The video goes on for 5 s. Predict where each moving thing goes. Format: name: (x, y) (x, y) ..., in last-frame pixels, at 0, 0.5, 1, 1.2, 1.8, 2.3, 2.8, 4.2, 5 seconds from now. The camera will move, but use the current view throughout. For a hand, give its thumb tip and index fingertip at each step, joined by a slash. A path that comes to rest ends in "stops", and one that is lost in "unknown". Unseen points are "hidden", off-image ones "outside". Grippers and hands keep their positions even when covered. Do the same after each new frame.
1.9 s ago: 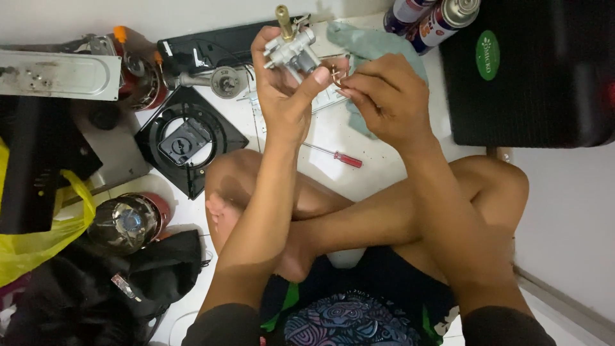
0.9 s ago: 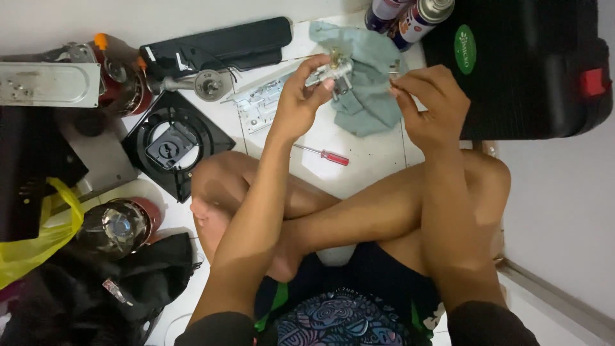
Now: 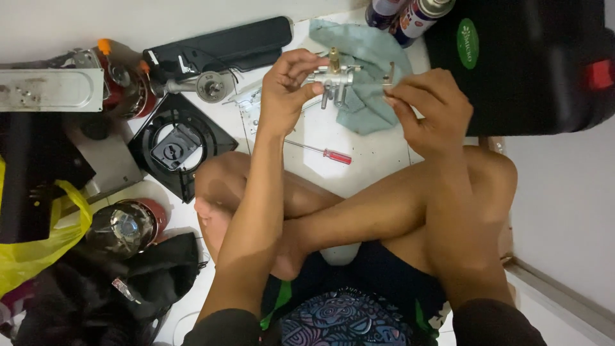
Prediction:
silver gas valve with brass stem: (334, 78) (327, 74) (332, 70) (332, 69) (338, 70) (340, 73) (342, 71) (348, 90) (344, 117)
thin bent copper tube: (389, 78) (389, 84) (354, 102) (345, 104) (350, 98) (350, 98) (350, 97) (368, 101) (358, 108)
left hand: (327, 92)/(312, 58) (320, 92)/(295, 63) (323, 85)/(307, 66) (324, 85)/(308, 67) (328, 87)/(311, 65) (327, 89)/(311, 65) (325, 90)/(309, 65) (337, 98)/(331, 75) (334, 123)/(337, 109)
right hand: (386, 95)/(389, 92) (386, 104)/(387, 102) (363, 107)/(363, 105) (354, 109)/(353, 105) (349, 99)/(351, 98) (353, 95)/(354, 97) (355, 94)/(355, 93) (371, 103)/(371, 100) (363, 107)/(364, 104)

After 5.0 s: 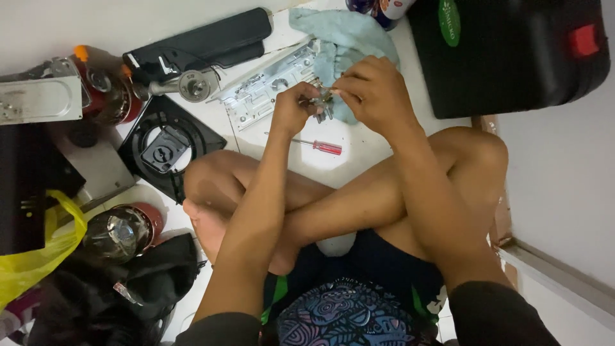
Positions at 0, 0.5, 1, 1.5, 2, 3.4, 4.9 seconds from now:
thin bent copper tube: (331, 92) (322, 89) (317, 86) (313, 77) (310, 83) (284, 81) (240, 75)
left hand: (317, 111)/(317, 96) (315, 110)/(316, 95) (302, 87)/(304, 83) (309, 86)/(309, 75) (307, 90)/(311, 80) (272, 65)/(280, 56) (229, 56)/(240, 54)
right hand: (336, 91)/(337, 88) (329, 88)/(326, 86) (322, 83)/(324, 81) (317, 79)/(318, 79) (322, 89)/(319, 86) (289, 102)/(289, 95) (283, 102)/(278, 99)

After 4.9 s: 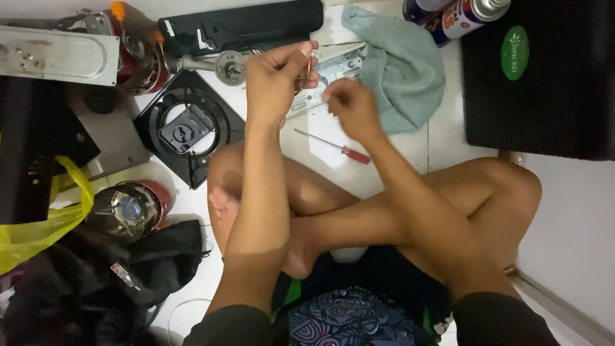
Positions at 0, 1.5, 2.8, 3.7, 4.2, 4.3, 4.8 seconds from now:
thin bent copper tube: (309, 69) (348, 82) (353, 83) (350, 84) (347, 89) (349, 87) (363, 83)
left hand: (306, 48)/(314, 47) (348, 71)/(352, 57) (352, 73)/(356, 63) (350, 74)/(354, 64) (346, 78)/(353, 63) (346, 79)/(352, 63) (303, 75)/(308, 61)
right hand: (330, 102)/(327, 98) (363, 74)/(365, 67) (361, 78)/(368, 70) (363, 77)/(365, 70) (359, 76)/(365, 71) (362, 76)/(366, 68) (370, 74)/(377, 68)

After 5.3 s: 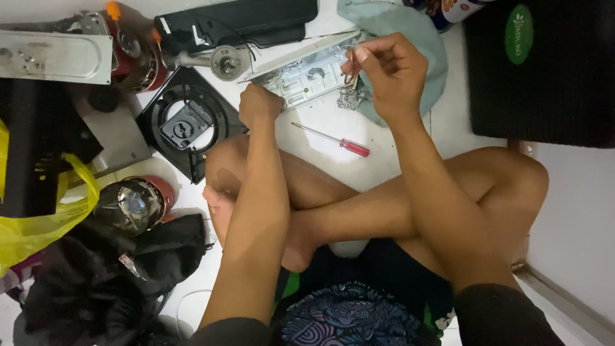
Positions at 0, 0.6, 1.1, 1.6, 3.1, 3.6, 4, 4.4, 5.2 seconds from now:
thin bent copper tube: (352, 69) (350, 68) (344, 73) (345, 73) (331, 85) (330, 84) (331, 84) (328, 85) (325, 87)
left hand: (276, 105)/(269, 104) (295, 90)/(294, 89) (331, 58)/(332, 45) (335, 63)/(336, 52) (322, 80)/(321, 65) (322, 78)/(318, 69) (322, 80)/(320, 70) (319, 79)/(316, 71) (317, 80)/(312, 69)
right hand: (358, 54)/(364, 51) (357, 55)/(361, 52) (353, 59)/(356, 56) (353, 57)/(358, 57) (337, 73)/(340, 70) (336, 74)/(339, 71) (337, 74)/(340, 71) (336, 75)/(339, 71) (332, 77)/(335, 75)

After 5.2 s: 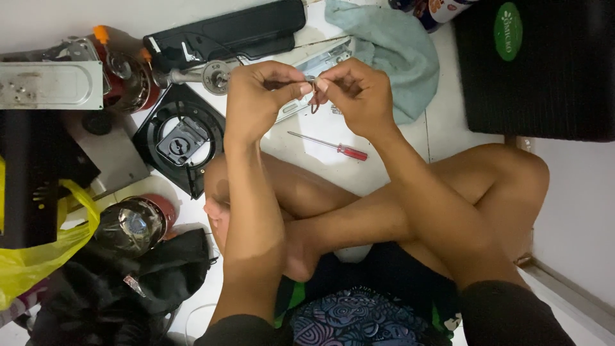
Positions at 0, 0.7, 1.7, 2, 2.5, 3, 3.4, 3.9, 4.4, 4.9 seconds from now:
thin bent copper tube: (314, 97) (317, 97) (318, 85) (317, 93) (307, 94) (283, 105) (270, 108) (256, 111) (272, 122) (272, 122)
left hand: (307, 91)/(301, 80) (304, 88)/(305, 76) (301, 82)/(306, 68) (300, 85)/(301, 74) (295, 87)/(296, 76) (241, 65)/(238, 51) (235, 62)/(236, 53) (234, 61)/(236, 52) (228, 58)/(227, 47) (252, 61)/(257, 60)
right hand: (321, 86)/(324, 85) (322, 82)/(324, 80) (322, 83)/(325, 79) (316, 85)/(319, 82) (311, 91)/(314, 86) (289, 106)/(290, 104) (275, 107)/(275, 106) (261, 107)/(261, 108) (282, 94)/(278, 89) (397, 99)/(399, 91)

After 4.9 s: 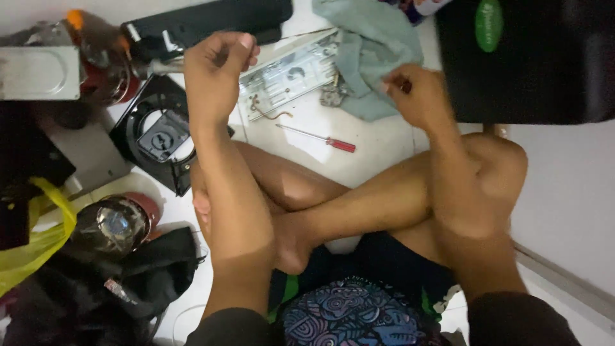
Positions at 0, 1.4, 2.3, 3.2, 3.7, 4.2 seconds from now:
silver gas valve with brass stem: (332, 95) (362, 65) (338, 80) (353, 75) (357, 81) (346, 69)
left hand: (247, 42)/(252, 42) (347, 73)/(351, 55) (350, 99)/(348, 28) (348, 96)/(356, 34) (358, 108)/(369, 57) (327, 69)/(348, 47)
right hand: (389, 89)/(391, 81) (373, 88)/(379, 79) (367, 102)/(374, 89) (358, 101)/(373, 77) (367, 100)/(380, 81) (361, 101)/(378, 81)

